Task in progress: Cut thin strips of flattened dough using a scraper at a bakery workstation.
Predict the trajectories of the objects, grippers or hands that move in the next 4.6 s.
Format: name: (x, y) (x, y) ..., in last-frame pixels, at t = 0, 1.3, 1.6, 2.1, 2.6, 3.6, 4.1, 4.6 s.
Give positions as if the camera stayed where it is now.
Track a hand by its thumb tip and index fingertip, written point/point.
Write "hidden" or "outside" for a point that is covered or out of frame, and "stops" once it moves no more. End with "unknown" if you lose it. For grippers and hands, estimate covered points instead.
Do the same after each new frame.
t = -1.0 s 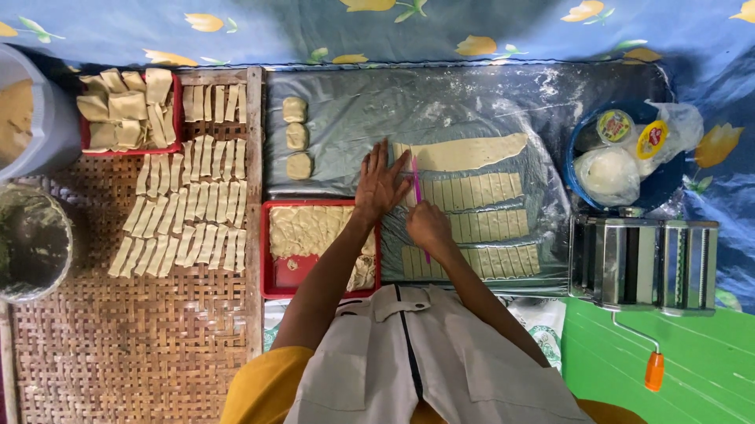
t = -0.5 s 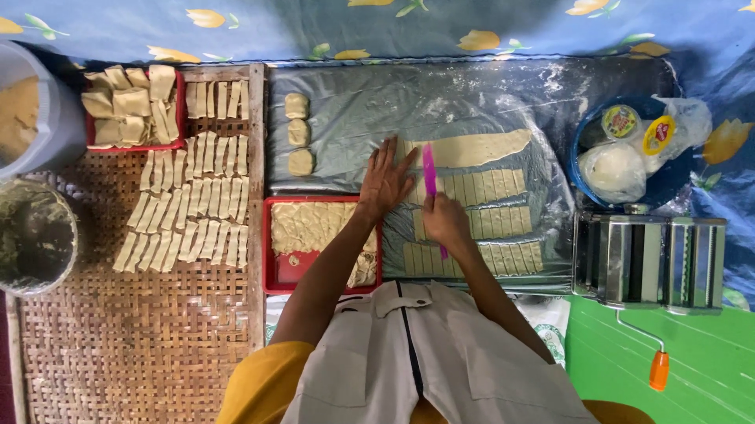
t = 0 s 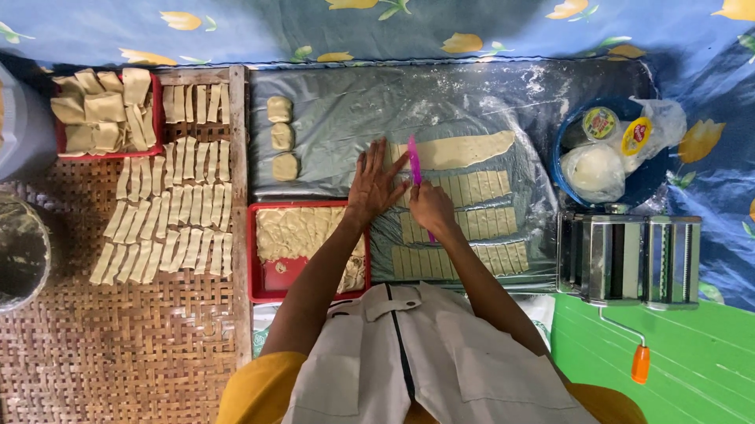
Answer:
pink plastic dough-cutting knife: (418, 180) (419, 193) (420, 203) (428, 185) (427, 179) (425, 180) (429, 202) (439, 190)
left hand: (408, 182)/(409, 152) (412, 184)/(409, 154) (411, 185)/(409, 154) (415, 192)/(417, 160) (417, 193)/(417, 159) (416, 191)/(416, 157) (418, 192)/(417, 158) (420, 197)/(426, 162)
right hand: (414, 185)/(421, 195) (412, 205)/(420, 210) (414, 216)/(422, 221) (425, 191)/(430, 202) (425, 186)/(429, 198) (422, 189)/(427, 199) (424, 211)/(429, 221) (438, 199)/(440, 210)

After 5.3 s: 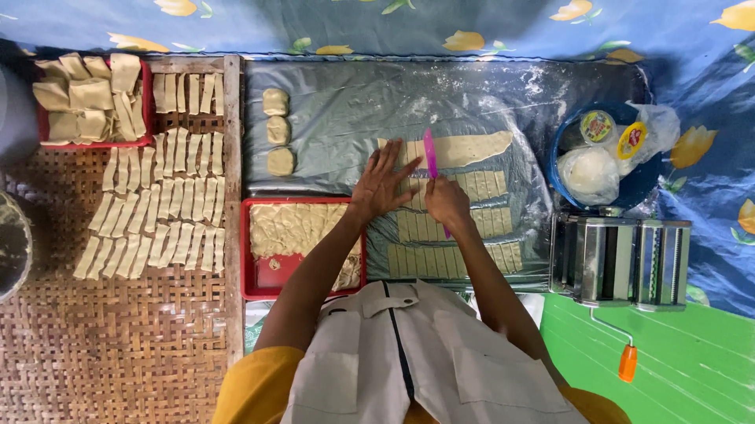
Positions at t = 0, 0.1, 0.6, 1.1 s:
pink plastic dough-cutting knife: (433, 174) (431, 175) (432, 187) (436, 199)
left hand: (417, 191)/(421, 158) (418, 191)/(418, 156) (416, 188)/(414, 152) (415, 182)/(403, 149)
right hand: (431, 179)/(434, 193) (430, 179)/(432, 197) (428, 198)/(431, 209) (434, 202)/(435, 219)

